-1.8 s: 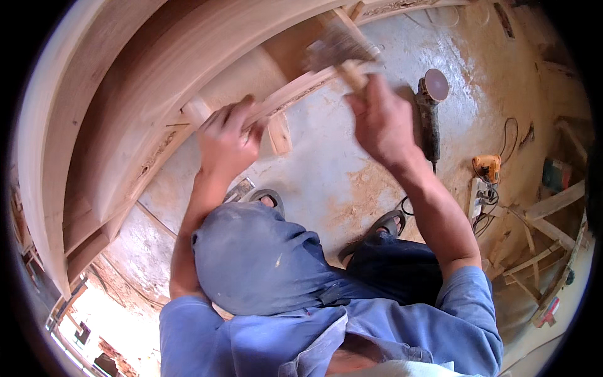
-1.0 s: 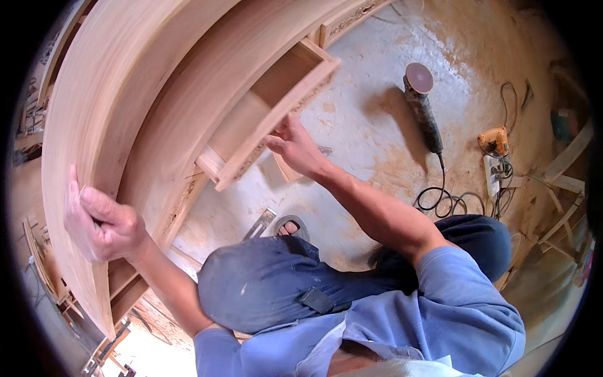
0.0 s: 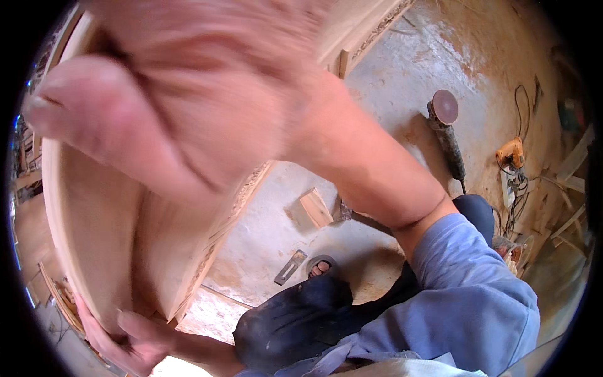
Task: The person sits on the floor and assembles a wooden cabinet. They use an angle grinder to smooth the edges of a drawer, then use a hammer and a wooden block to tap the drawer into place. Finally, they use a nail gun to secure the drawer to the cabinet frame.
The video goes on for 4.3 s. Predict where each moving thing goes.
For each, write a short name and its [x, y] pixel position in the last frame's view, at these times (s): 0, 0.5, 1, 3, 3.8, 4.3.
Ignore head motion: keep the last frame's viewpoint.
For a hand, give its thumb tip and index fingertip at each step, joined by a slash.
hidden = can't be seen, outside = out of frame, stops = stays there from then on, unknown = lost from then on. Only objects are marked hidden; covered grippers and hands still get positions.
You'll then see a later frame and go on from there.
wide wooden drawer with carved front: [253, 181] [253, 181] [253, 181] [234, 161] [277, 160] [279, 150]
right hand: [178, 29]/outside [202, 192]/[174, 161] [316, 172]/[312, 163] [250, 159]/[241, 141] [276, 154]/[283, 155] [277, 160]/[267, 150]

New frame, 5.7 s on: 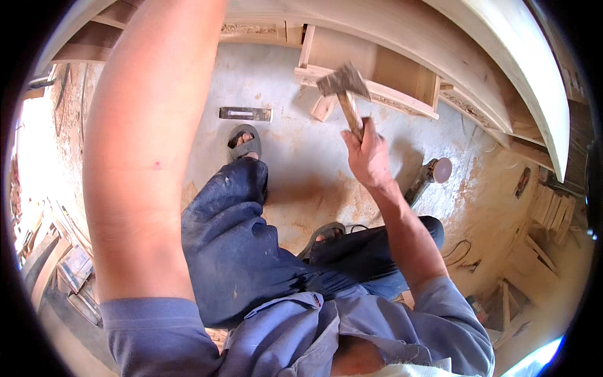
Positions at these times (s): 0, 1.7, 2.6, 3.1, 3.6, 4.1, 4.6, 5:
wide wooden drawer with carved front: [369, 71] [367, 66] [401, 3] stops
wooden-handled hatchet hammer: [352, 111] [327, 158] [327, 158] [327, 158] [327, 158] [327, 158] [328, 163] [324, 162]
right hand: [344, 134]/[356, 126] [368, 78]/[372, 75] [519, 53]/[523, 49] unknown

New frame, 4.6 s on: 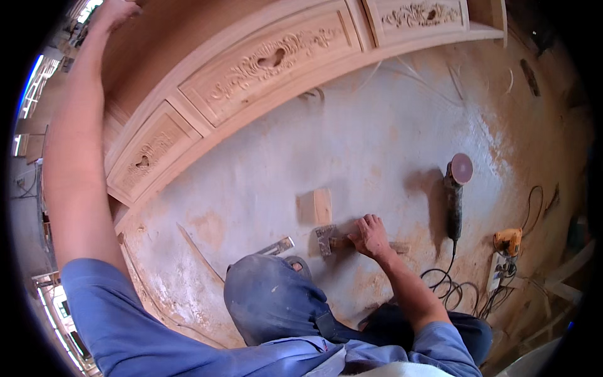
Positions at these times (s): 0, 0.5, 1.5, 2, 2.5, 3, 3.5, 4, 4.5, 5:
wide wooden drawer with carved front: [269, 62] [269, 62] [284, 95] [305, 129] [311, 137] [311, 137] [310, 135] [270, 67] stops
wooden-handled hatchet hammer: [356, 243] [354, 243] [395, 222] [395, 222] [383, 225] [387, 162] [385, 175] stops
left hand: [131, 9]/[129, 1] [129, 16]/[125, 9] [122, 54]/[122, 24] [134, 113]/[126, 74] [139, 112]/[131, 78] [133, 115]/[126, 80] [132, 119]/[125, 77] [134, 116]/[131, 75] [135, 96]/[124, 58] [114, 27]/[118, 1]
right hand: [353, 240]/[357, 224] [359, 251]/[355, 238] [296, 105]/[288, 98] [301, 156]/[304, 132] [373, 226]/[376, 219] [373, 169]/[374, 163] [306, 155]/[313, 149] [321, 114]/[339, 90] [169, 53]/outside [226, 139]/[212, 99]

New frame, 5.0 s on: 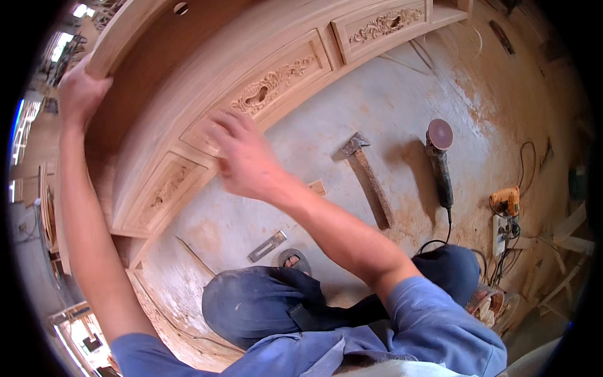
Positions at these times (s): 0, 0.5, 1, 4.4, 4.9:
wide wooden drawer with carved front: [259, 92] [259, 92] [239, 80] [266, 91] [244, 83]
wooden-handled hatchet hammer: [367, 174] [367, 174] [367, 174] [378, 145] [380, 157]
left hand: [103, 75]/[100, 50] [105, 64]/[102, 52] [103, 62]/[100, 48] [102, 52]/[99, 36] [99, 55]/[96, 42]
right hand: [226, 158]/[208, 128] [318, 151]/[313, 129] [256, 110]/[240, 95] [367, 134]/[375, 120] [269, 111]/[253, 83]

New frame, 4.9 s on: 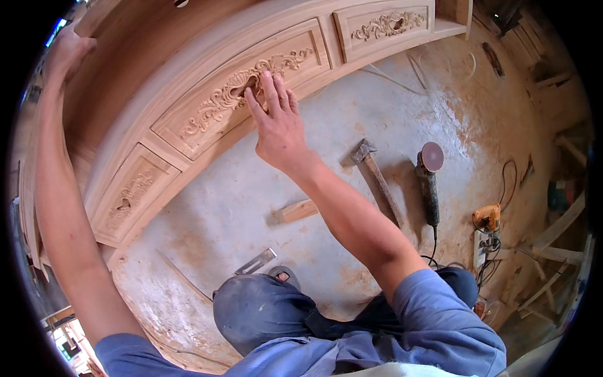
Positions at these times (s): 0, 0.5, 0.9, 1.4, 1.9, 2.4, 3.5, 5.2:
wide wooden drawer with carved front: [241, 90] [239, 96] [239, 96] [241, 105] [257, 125] [278, 149] [288, 149] [304, 186]
left hand: [86, 40]/[85, 24] [88, 45]/[83, 32] [93, 43]/[80, 50] unknown
right hand: [268, 124]/[253, 92] [268, 140]/[265, 116] [276, 139]/[270, 120] [269, 103]/[261, 90] [278, 125]/[279, 121] [278, 152]/[280, 142] [289, 150]/[289, 142] [331, 193]/[331, 197]

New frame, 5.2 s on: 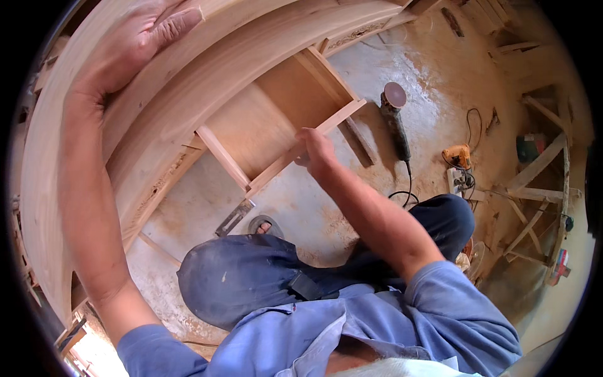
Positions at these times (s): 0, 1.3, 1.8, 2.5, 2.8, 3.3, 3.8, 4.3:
wide wooden drawer with carved front: [275, 123] [459, 129] [458, 134] [467, 137] [467, 137] [468, 141] [477, 129] [477, 129]
left hand: [209, 28]/outside [129, 73]/[133, 25] [103, 89]/[99, 56] unknown
right hand: [301, 129]/[302, 134] [474, 163]/[469, 164] [484, 158]/[482, 163] [420, 158]/[419, 155] [473, 177]/[469, 177] [477, 164]/[480, 173] [434, 70]/[435, 70] [407, 38]/[402, 39]

